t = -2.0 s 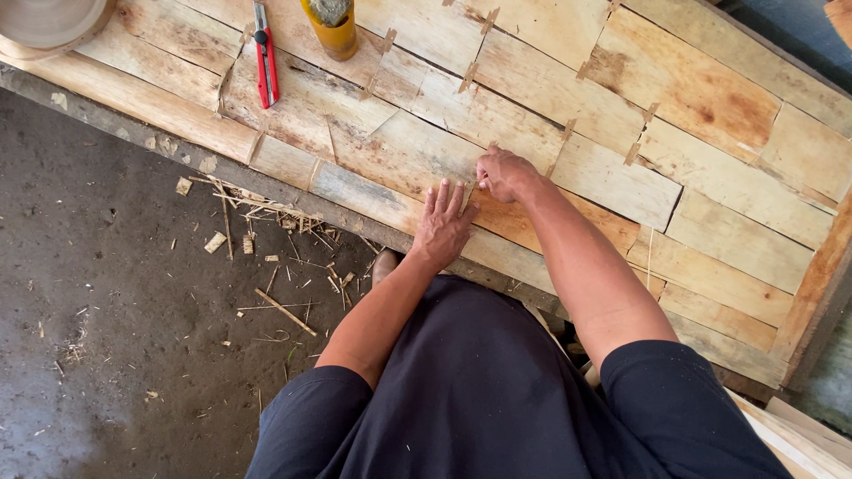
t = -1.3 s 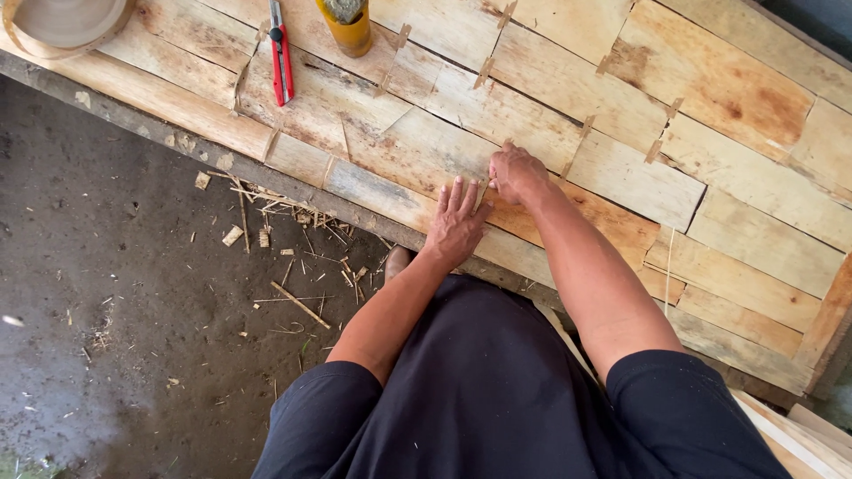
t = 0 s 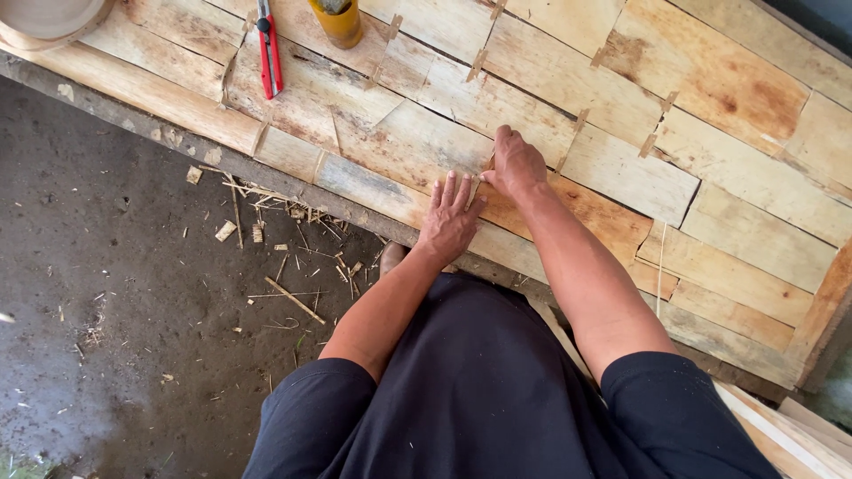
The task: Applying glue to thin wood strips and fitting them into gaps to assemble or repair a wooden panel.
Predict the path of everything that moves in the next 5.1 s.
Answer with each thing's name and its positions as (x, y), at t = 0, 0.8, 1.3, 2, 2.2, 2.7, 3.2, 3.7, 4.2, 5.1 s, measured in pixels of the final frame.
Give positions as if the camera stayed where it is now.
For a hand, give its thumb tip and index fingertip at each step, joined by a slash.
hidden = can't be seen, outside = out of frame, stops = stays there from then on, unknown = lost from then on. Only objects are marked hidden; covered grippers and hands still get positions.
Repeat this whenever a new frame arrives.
red utility knife: (269, 47) (269, 47) (269, 47) (269, 47) (269, 47) (269, 47) (269, 47) (269, 47) (254, 27) (481, 220)
left hand: (476, 225)/(484, 196) (480, 225)/(485, 195) (481, 227)/(485, 197) (482, 229)/(486, 199) (482, 229)/(486, 198) (480, 228)/(481, 204) (466, 200)/(470, 200) (282, 67)/(252, 41) (264, 65)/(254, 55) (459, 234)/(454, 225)
right hand: (481, 178)/(508, 142) (482, 168)/(513, 143) (486, 151)/(513, 141) (508, 157)/(517, 147) (502, 177)/(507, 169) (502, 231)/(504, 204) (487, 236)/(490, 205) (487, 249)/(504, 222) (484, 260)/(500, 236) (468, 226)/(456, 215)

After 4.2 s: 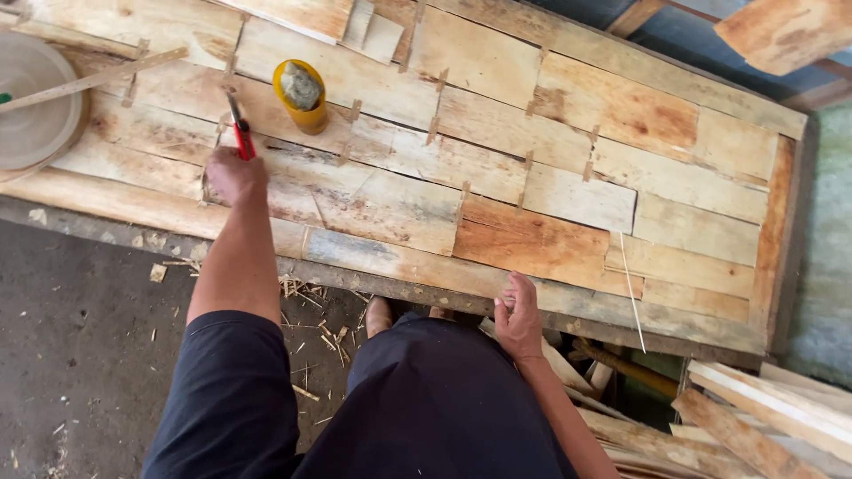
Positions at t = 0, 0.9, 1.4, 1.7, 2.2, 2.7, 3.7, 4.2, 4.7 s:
red utility knife: (242, 133) (490, 265) (523, 211) (503, 196) stops
left hand: (255, 163)/(244, 157) (474, 281)/(467, 274) (484, 268)/(479, 241) (474, 274)/(473, 236) stops
right hand: (500, 300)/(510, 275) (482, 274)/(467, 265) (510, 212)/(510, 212) (490, 203)/(492, 205) (488, 202)/(491, 204) (489, 203)/(493, 203) (489, 207)/(493, 206) (495, 202)/(499, 203) (495, 204)/(502, 204)

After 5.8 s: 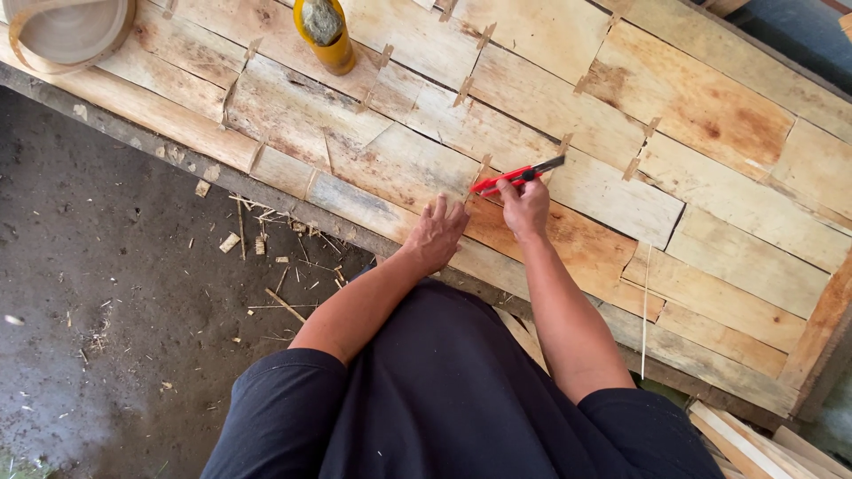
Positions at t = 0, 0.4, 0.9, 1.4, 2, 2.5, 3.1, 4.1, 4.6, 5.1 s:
red utility knife: (514, 177) (528, 149) (529, 147) (518, 155) (578, 141) (624, 135) (617, 138) (612, 141) (583, 172) (581, 173)
right hand: (503, 176)/(506, 178) (512, 148)/(519, 152) (513, 147)/(521, 148) (505, 157)/(511, 157) (559, 140)/(565, 142) (607, 130)/(613, 133) (606, 129)/(609, 134) (594, 139)/(601, 140) (570, 174)/(577, 176) (567, 175)/(575, 176)

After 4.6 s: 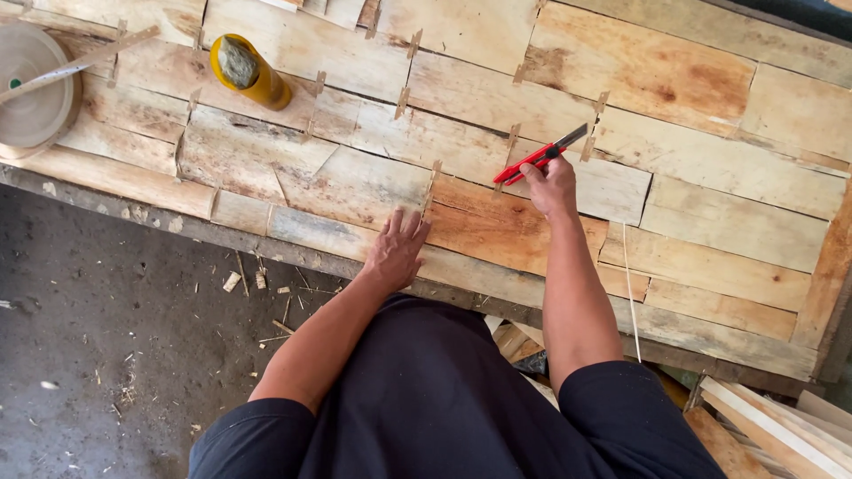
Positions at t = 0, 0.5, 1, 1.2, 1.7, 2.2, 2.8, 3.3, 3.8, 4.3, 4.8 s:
red utility knife: (538, 157) (535, 159) (542, 157) (566, 156) (635, 149) (633, 149) (661, 104) (659, 101) (658, 98) (664, 104) (635, 96)
right hand: (525, 162)/(533, 161) (522, 163)/(531, 162) (531, 158)/(538, 160) (542, 156)/(549, 156) (618, 148)/(622, 150) (610, 152)/(617, 152) (639, 99)/(649, 101) (638, 98)/(647, 96) (640, 95)/(648, 96) (640, 97)/(647, 100) (617, 93)/(624, 94)

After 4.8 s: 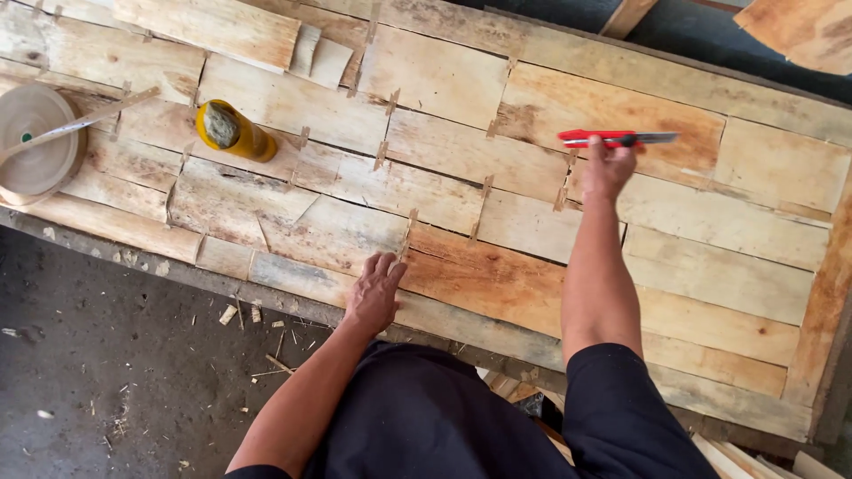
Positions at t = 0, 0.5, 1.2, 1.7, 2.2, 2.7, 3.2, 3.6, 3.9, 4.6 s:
red utility knife: (612, 138) (542, 104) (521, 115) (428, 208) (432, 200) stops
left hand: (398, 307)/(404, 265) (390, 302)/(404, 267) (386, 301)/(402, 267) (392, 259)/(383, 245) (376, 197)/(351, 176) (373, 199)/(350, 177) (374, 197)/(350, 175) (376, 197)/(353, 174) stops
right hand: (596, 135)/(603, 136) (527, 104)/(534, 107) (509, 124)/(517, 115) (440, 210)/(443, 196) (531, 21)/(533, 20) (501, 7)/outside outside/(522, 2) (528, 6)/(533, 14) (508, 15)/(518, 20) (513, 7)/outside

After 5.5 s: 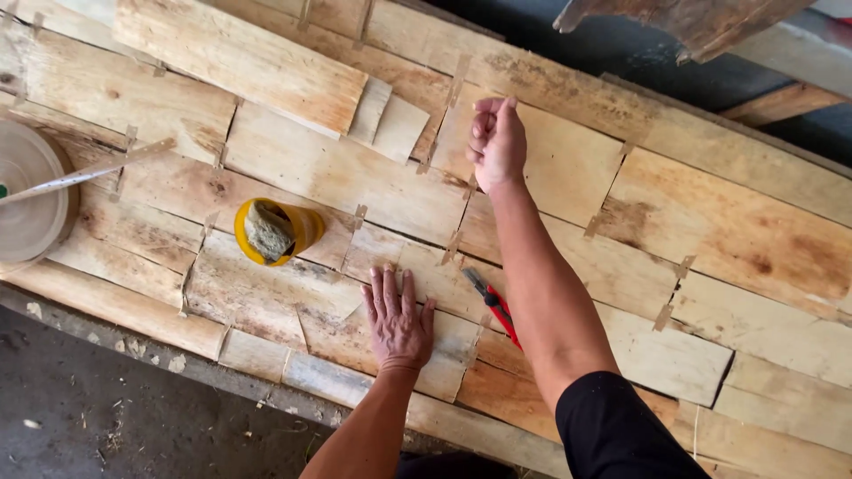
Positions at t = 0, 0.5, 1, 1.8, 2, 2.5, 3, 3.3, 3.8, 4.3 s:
left hand: (432, 299)/(405, 270) (432, 293)/(405, 266) (437, 294)/(410, 266) (437, 288)/(410, 260) (437, 292)/(409, 262) (441, 286)/(411, 258) (437, 286)/(410, 255) (434, 290)/(406, 259) (432, 296)/(392, 267) (433, 306)/(389, 275)
right hand: (512, 101)/(480, 114) (485, 153)/(457, 160) (486, 122)/(461, 138) (432, 78)/(420, 93) (453, 64)/(436, 88) outside/(451, 5) (329, 154)/(329, 172) (348, 142)/(345, 165) (440, 198)/(427, 210) (475, 316)/(491, 301)

